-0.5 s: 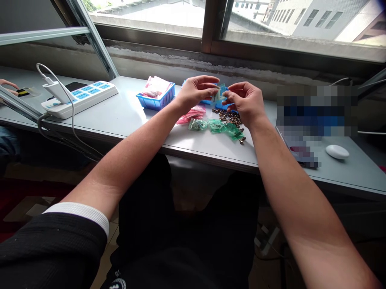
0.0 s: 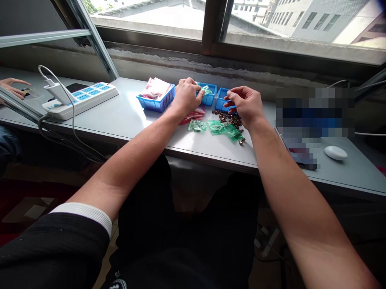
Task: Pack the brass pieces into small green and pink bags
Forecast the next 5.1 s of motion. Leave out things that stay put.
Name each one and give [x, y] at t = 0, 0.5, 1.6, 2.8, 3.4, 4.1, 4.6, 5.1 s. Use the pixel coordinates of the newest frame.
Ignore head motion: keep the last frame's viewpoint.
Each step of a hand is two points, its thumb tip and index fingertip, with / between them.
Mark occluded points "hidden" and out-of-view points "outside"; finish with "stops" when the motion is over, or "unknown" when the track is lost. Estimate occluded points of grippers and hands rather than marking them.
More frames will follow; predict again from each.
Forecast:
pink plastic bag: hidden hidden [207, 98] [222, 88] [221, 85] [220, 93] [219, 96] [218, 90]
left hand: [202, 96]/[203, 94] [208, 99]/[208, 95] [218, 92]/[216, 93] [206, 93]/[214, 92] [210, 92]/[209, 77] [207, 93]/[211, 88] [213, 88]/[211, 89] [213, 84]/[211, 76]
right hand: [225, 94]/[227, 95] [219, 94]/[225, 97] [209, 99]/[218, 92] [231, 90]/[226, 90] [224, 89]/[233, 79] [233, 77]/[230, 88] [226, 81]/[229, 87] [216, 93]/[227, 90]

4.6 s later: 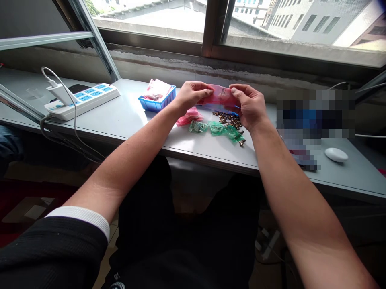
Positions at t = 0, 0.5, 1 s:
pink plastic bag: [220, 97] [219, 92] [224, 89]
left hand: [214, 90]/[212, 91] [214, 86]/[212, 78] [215, 95]/[215, 79]
right hand: [227, 83]/[230, 88] [217, 95]/[228, 92] [223, 88]/[233, 89]

